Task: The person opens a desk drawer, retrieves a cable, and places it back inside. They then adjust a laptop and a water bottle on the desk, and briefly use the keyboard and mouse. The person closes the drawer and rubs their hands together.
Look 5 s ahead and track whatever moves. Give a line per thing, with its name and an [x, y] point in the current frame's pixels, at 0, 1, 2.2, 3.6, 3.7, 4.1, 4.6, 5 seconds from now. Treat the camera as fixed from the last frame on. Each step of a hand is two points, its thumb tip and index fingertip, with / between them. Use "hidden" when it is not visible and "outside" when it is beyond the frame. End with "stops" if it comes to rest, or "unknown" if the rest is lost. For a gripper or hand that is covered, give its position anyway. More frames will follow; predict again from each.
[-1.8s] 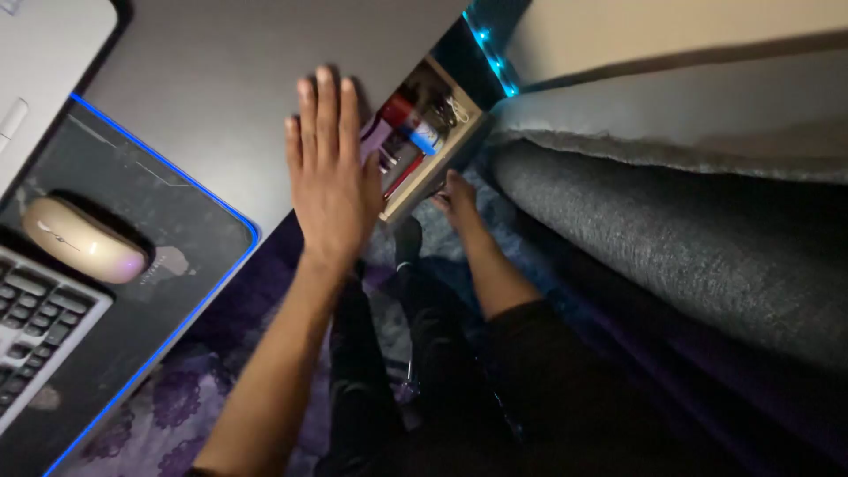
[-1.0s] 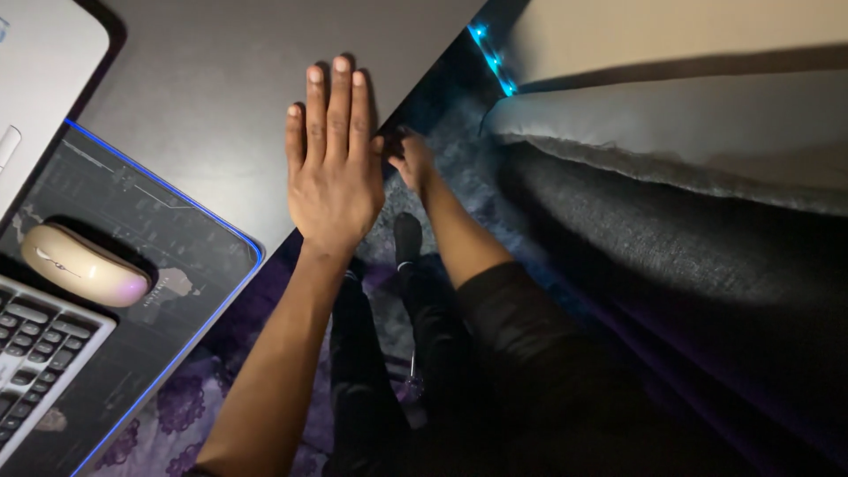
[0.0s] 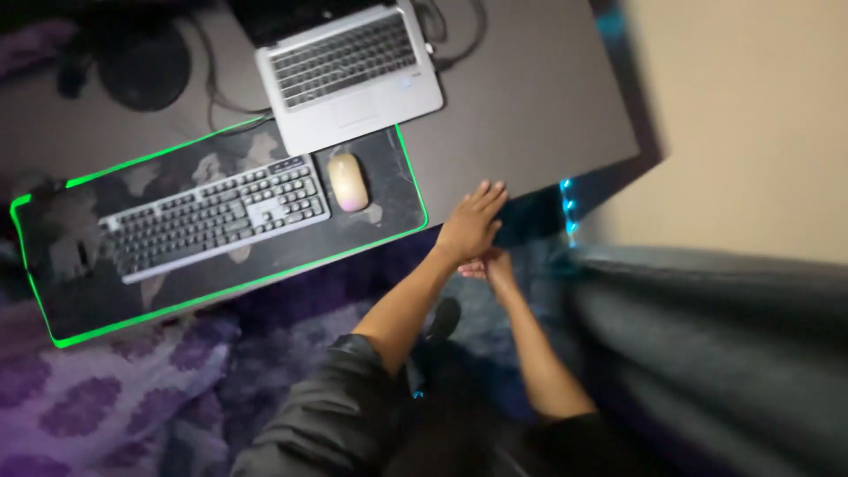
silver laptop: [344, 60] [327, 31] [360, 21] [412, 60] [413, 59] [416, 58] [428, 50] [424, 45]
left hand: [498, 225]/[505, 192] [275, 105]/[262, 90] [320, 108]/[332, 106] [353, 152]/[360, 154] [356, 152]/[364, 155] [367, 154]/[371, 160] [373, 143]/[368, 146] [391, 153]/[354, 116]
right hand: [480, 246]/[469, 251] [426, 76]/[434, 76] [445, 32]/[434, 39] [502, 92]/[503, 102] [505, 96]/[512, 94] [514, 94]/[517, 91] [522, 95]/[529, 96] [508, 101]/[522, 74]

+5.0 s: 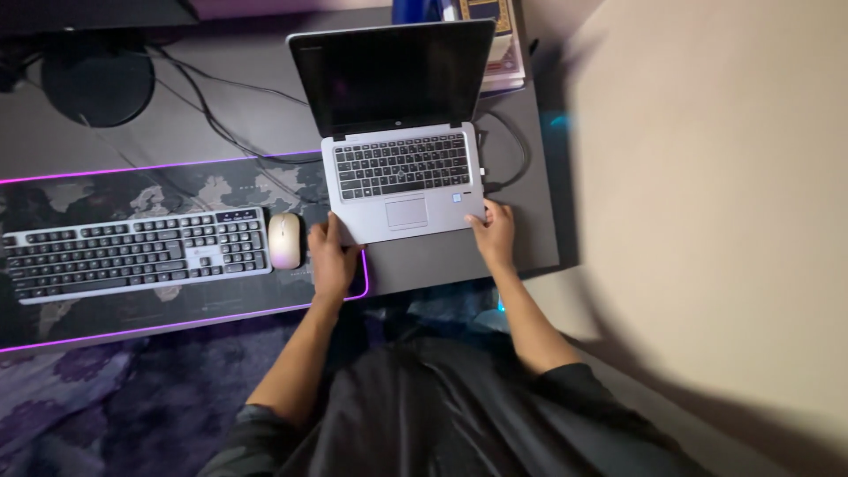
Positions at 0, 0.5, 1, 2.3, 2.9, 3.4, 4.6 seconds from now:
silver laptop: [401, 148] [399, 150] [397, 144] [406, 136] [400, 128] [406, 130] [382, 139]
grey keyboard with black keys: [139, 254] [139, 254] [139, 254] [139, 254] [139, 254] [139, 254] [120, 248]
gold computer mouse: [284, 240] [284, 240] [284, 240] [284, 240] [284, 240] [284, 240] [251, 240]
long black laptop cords: [212, 122] [212, 122] [212, 122] [212, 122] [211, 100] [237, 89] [201, 113]
left hand: [359, 247]/[331, 212] [358, 250]/[329, 210] [345, 186]/[320, 166] [379, 235]/[347, 174] [261, 127]/[209, 108] [244, 98]/[231, 85] [174, 277]/[158, 266]
right hand: [467, 218]/[481, 199] [472, 209]/[480, 211] [469, 166]/[478, 144] [439, 226]/[457, 163] [441, 185]/[466, 151] [438, 176]/[456, 149] [236, 272]/[240, 236]

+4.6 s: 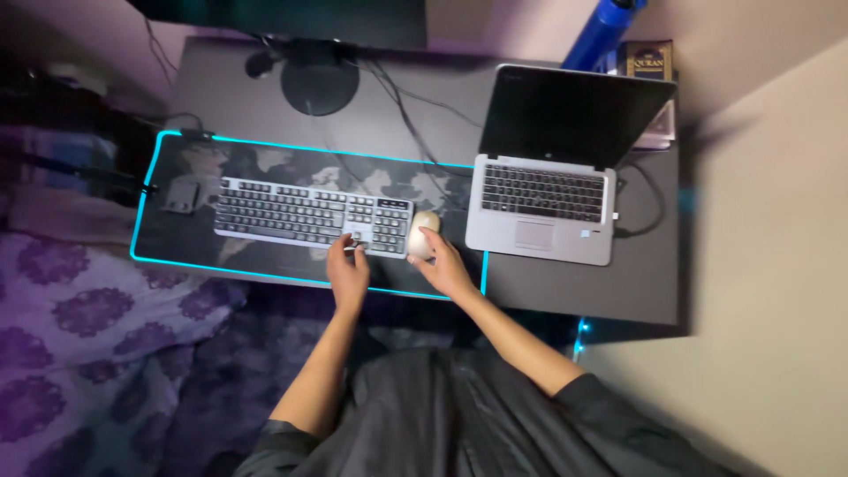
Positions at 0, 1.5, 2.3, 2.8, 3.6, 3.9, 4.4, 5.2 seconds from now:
gold computer mouse: [423, 235] [402, 235] [402, 235] [402, 235] [402, 235] [402, 235] [402, 235] [421, 232]
left hand: [359, 248]/[350, 237] [237, 251]/[193, 225] [327, 183]/[325, 177] [330, 179]/[331, 181] [219, 222]/[226, 228] [198, 234]/[198, 234] stops
right hand: [411, 257]/[420, 228] [351, 266]/[379, 239] [360, 265]/[387, 241] [365, 264]/[391, 241] [365, 266]/[384, 242] [360, 254]/[378, 232] [353, 260]/[375, 240] [398, 245]/[430, 225]

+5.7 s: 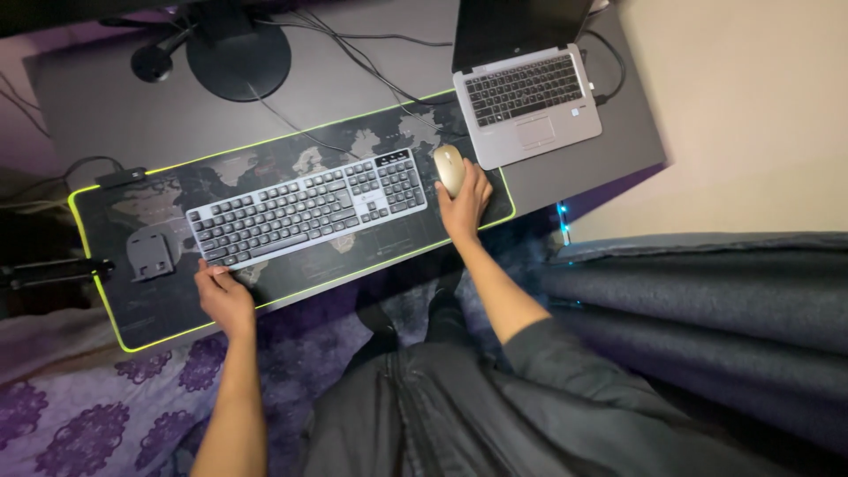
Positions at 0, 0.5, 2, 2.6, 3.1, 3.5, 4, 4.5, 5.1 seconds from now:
silver laptop: [522, 77] [522, 77] [527, 69] [543, 70] [539, 73] [545, 99] stops
grey keyboard with black keys: [307, 212] [314, 209] [327, 205] stops
left hand: [217, 268]/[218, 268] [217, 271]/[219, 272] [493, 182]/[495, 187] [504, 167]/[507, 175] [512, 166]/[508, 175] [523, 184]/[525, 193] [523, 232]/[517, 241] [542, 232]/[542, 237] [532, 225]/[534, 231]
right hand: [436, 189]/[467, 160] [397, 217]/[420, 181] [565, 147]/[597, 130] [583, 132]/[605, 110] [568, 144]/[599, 114] [554, 166]/[549, 164] [534, 230]/[518, 230] [550, 209]/[541, 207] [527, 191]/[519, 189]

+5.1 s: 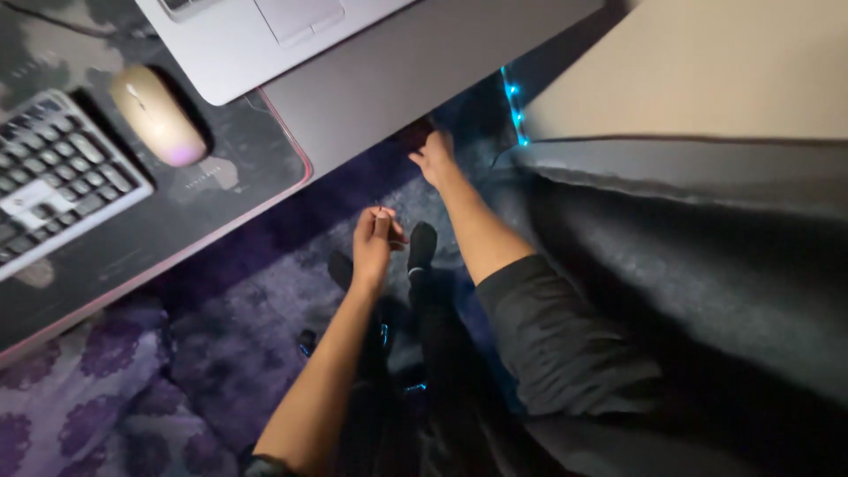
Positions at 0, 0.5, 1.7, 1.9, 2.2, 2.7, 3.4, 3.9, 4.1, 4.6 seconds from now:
wooden desk drawer: hidden [428, 141] [401, 145] stops
thin black cable: hidden hidden [453, 112] [453, 112] [453, 112] [444, 112] [454, 132] [417, 174] [352, 224] [65, 402]
left hand: [384, 210]/[393, 216] [410, 195]/[419, 194] [424, 213]/[433, 220] [426, 214]/[435, 221] [424, 216]/[434, 224] [427, 210]/[436, 218] [407, 158]/[419, 170] [387, 169]/[404, 175] [328, 192]/[350, 207] [67, 224]/[99, 252]
right hand: [432, 126]/[424, 122] [424, 131]/[424, 133] [452, 169]/[447, 180] [461, 145]/[463, 151] [469, 121]/[469, 122] [442, 96]/[448, 90] [470, 126]/[461, 127] [449, 164]/[438, 169] [422, 170]/[408, 177] [281, 150]/[289, 179]

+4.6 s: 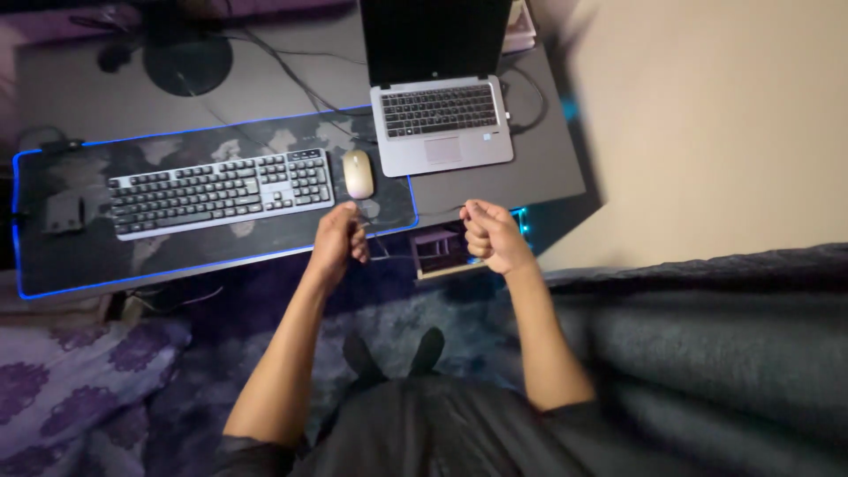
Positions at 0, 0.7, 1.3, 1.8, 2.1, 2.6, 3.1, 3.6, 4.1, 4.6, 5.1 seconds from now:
thin black cable: [411, 249] [394, 176] [447, 178] [452, 195] [453, 188] [447, 190] [461, 194] [420, 226] [428, 219] [467, 227] [464, 232]
left hand: [356, 206]/[358, 223] [339, 170]/[346, 179] [405, 176]/[411, 200] [400, 144]/[398, 172] [420, 162]/[423, 189] [438, 187]/[443, 195] [426, 209]/[426, 217] [399, 183]/[404, 201] [402, 168]/[413, 184] [421, 194]/[427, 204] [429, 224]/[426, 226]
right hand: [471, 204]/[467, 217] [449, 146]/[439, 163] [494, 165]/[475, 179] [475, 197]/[472, 222] [462, 184]/[436, 192] [456, 186]/[431, 191] [475, 179]/[469, 204] [463, 227]/[461, 243] [414, 226]/[412, 211] [480, 200]/[473, 215] [476, 182]/[466, 194]

